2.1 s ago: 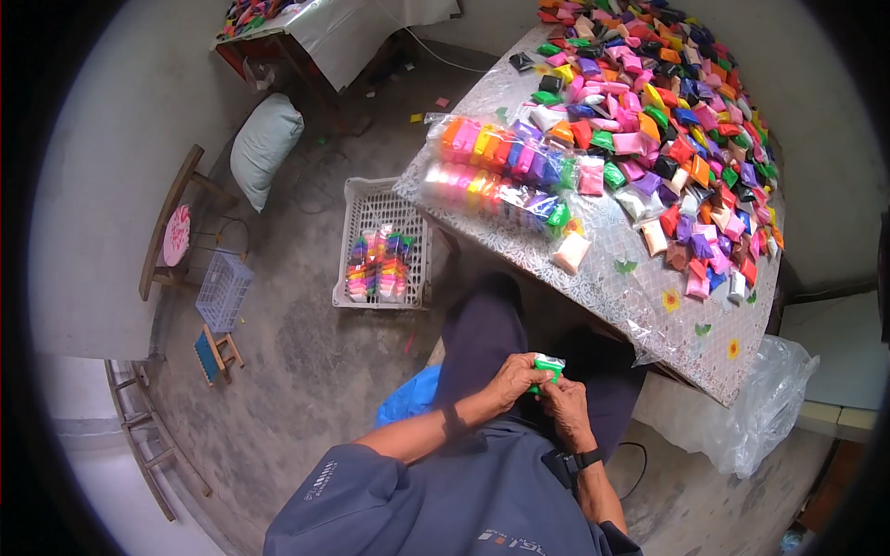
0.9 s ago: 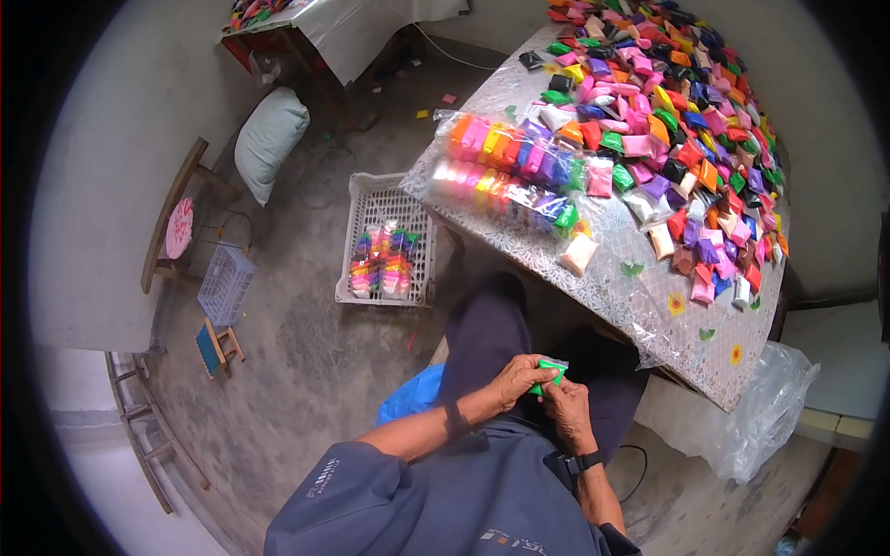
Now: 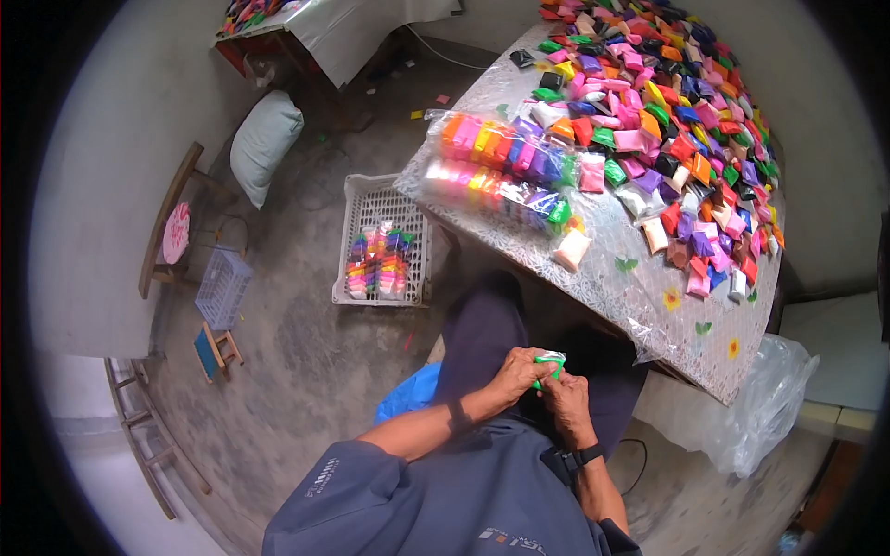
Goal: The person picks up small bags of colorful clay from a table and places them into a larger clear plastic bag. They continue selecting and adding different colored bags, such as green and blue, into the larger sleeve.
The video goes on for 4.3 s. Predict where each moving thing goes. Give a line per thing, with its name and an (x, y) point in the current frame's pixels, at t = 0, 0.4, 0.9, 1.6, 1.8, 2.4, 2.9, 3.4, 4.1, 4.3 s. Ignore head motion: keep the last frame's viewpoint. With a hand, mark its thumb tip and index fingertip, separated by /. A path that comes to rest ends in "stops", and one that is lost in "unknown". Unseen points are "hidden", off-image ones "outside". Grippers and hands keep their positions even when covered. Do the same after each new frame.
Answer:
green clay packet: (549, 366) (555, 366) (556, 367) (567, 397) (569, 398) (574, 392) (572, 388) (564, 397) (578, 373) (577, 378)
left hand: (554, 362)/(558, 361) (559, 363)/(565, 360) (560, 363)/(562, 362) (572, 399)/(567, 392) (570, 398)/(566, 393) (572, 390)/(571, 383) (566, 390)/(567, 379) (558, 398)/(557, 394) (572, 375)/(570, 364) (570, 382)/(569, 373)
right hand: (544, 372)/(541, 383) (553, 375)/(549, 386) (554, 375)/(549, 388) (567, 406)/(565, 414) (566, 407)/(563, 416) (570, 394)/(564, 400) (570, 394)/(566, 399) (559, 404)/(556, 408) (581, 383)/(578, 378) (583, 382)/(579, 383)

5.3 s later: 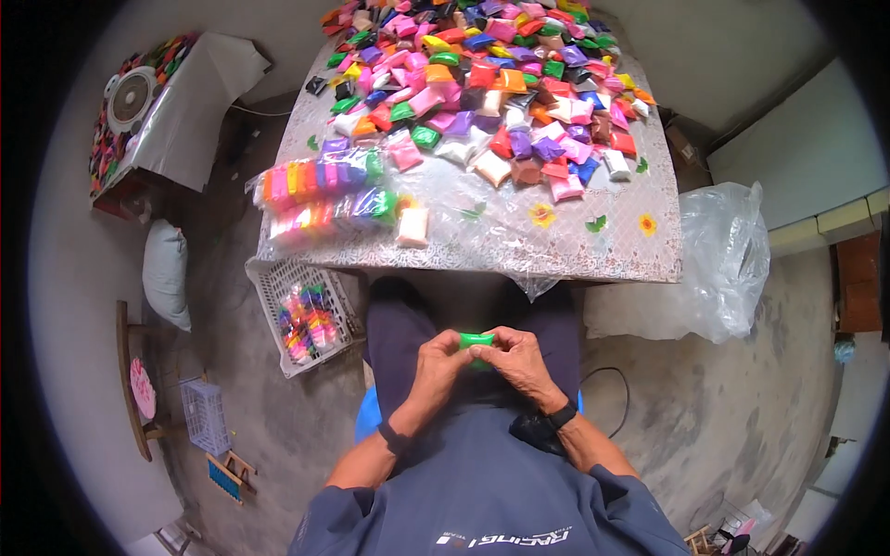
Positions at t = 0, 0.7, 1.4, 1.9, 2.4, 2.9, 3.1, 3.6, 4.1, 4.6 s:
green clay packet: (477, 343) (486, 346) (474, 330) (476, 339) (472, 356) (472, 362) (473, 355) (474, 348) (466, 328) (470, 337)
left hand: (477, 347)/(472, 345) (487, 340)/(483, 340) (469, 323)/(471, 318) (480, 333)/(479, 326) (478, 350)/(477, 344) (475, 353)/(473, 348) (474, 343)/(474, 342) (471, 337)/(471, 338) (453, 320)/(452, 315) (469, 344)/(472, 330)
right hand: (476, 344)/(477, 345) (487, 337)/(490, 345) (478, 343)/(475, 336) (483, 346)/(483, 351) (477, 361)/(474, 361) (470, 365)/(476, 371) (471, 358)/(477, 364) (469, 355)/(474, 365) (473, 339)/(478, 345) (479, 335)/(477, 328)

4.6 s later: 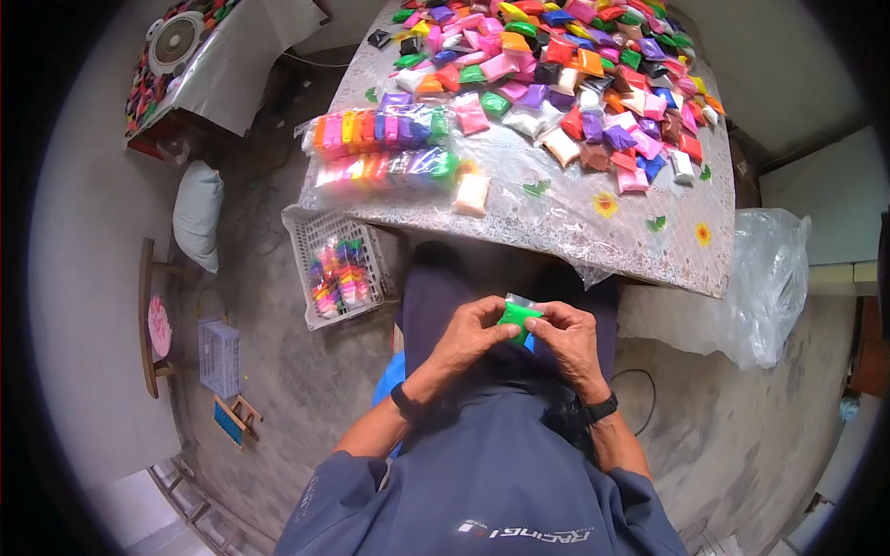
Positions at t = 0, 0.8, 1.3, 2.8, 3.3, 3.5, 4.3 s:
left hand: (517, 326)/(522, 312) (521, 326)/(525, 321) (527, 326)/(529, 324) (529, 327)/(528, 317) (530, 322)/(530, 318) (526, 315)/(525, 314) (532, 308)/(532, 304)
right hand: (529, 318)/(528, 310) (534, 316)/(533, 320) (538, 315)/(537, 322) (533, 324)/(525, 325) (536, 324)/(531, 329) (531, 327)/(531, 340) (529, 324)/(526, 333)

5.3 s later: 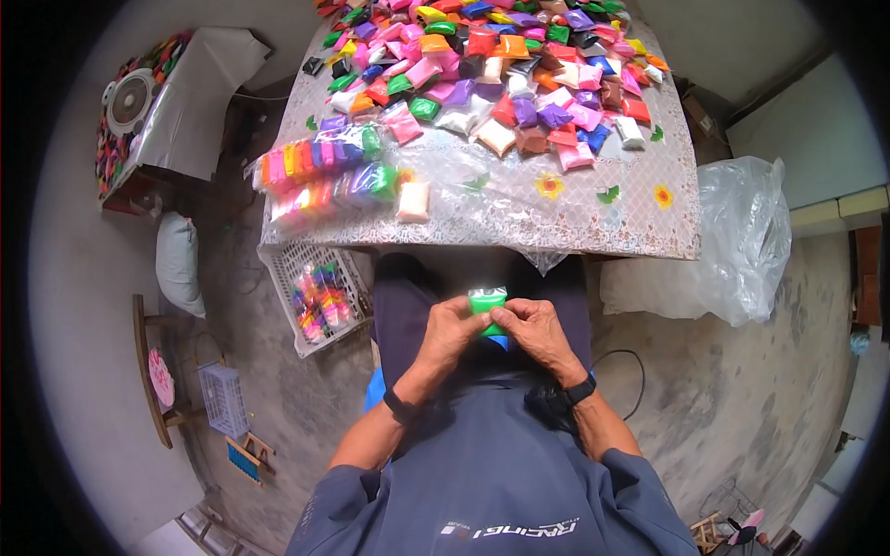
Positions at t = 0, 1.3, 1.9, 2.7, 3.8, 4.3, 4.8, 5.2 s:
green clay packet: (488, 307) (494, 319) (494, 325) (499, 323) (492, 303) (496, 298) (496, 304) (494, 306)
left hand: (492, 310)/(494, 302) (490, 329)/(487, 324) (489, 318)/(488, 322) (494, 317)/(493, 319) (488, 296)/(489, 299) (499, 311)/(498, 297) (497, 318)/(499, 300) (504, 315)/(503, 297)
right hand: (497, 306)/(495, 317) (492, 315)/(494, 315) (495, 312)/(495, 313) (506, 309)/(508, 311) (495, 316)/(493, 314) (501, 315)/(500, 323) (502, 320)/(504, 330) (502, 325)/(502, 332)

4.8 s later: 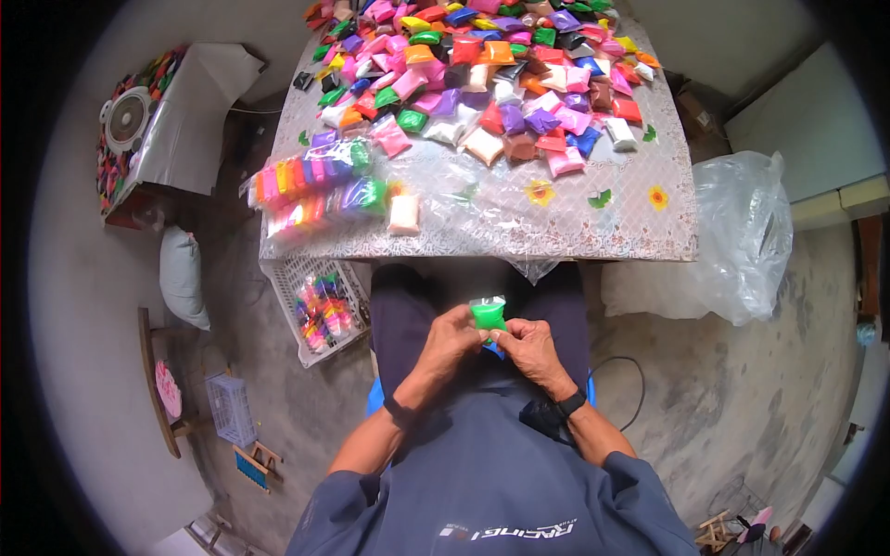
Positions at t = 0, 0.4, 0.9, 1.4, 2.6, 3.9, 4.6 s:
green clay packet: (488, 314) (485, 316) (520, 235) (555, 191) (559, 215) (554, 214) (551, 223)
left hand: (488, 329)/(490, 310) (494, 326)/(494, 308) (507, 251)/(509, 217) (551, 195)/(568, 155) (546, 220)/(567, 205) (540, 205)/(553, 201) (539, 213)/(548, 210)
right hand: (494, 330)/(497, 339) (494, 335)/(494, 341) (541, 284)/(523, 280) (538, 282)/(523, 280) (534, 280)/(522, 277) (550, 276)/(539, 271) (549, 273)/(539, 269)

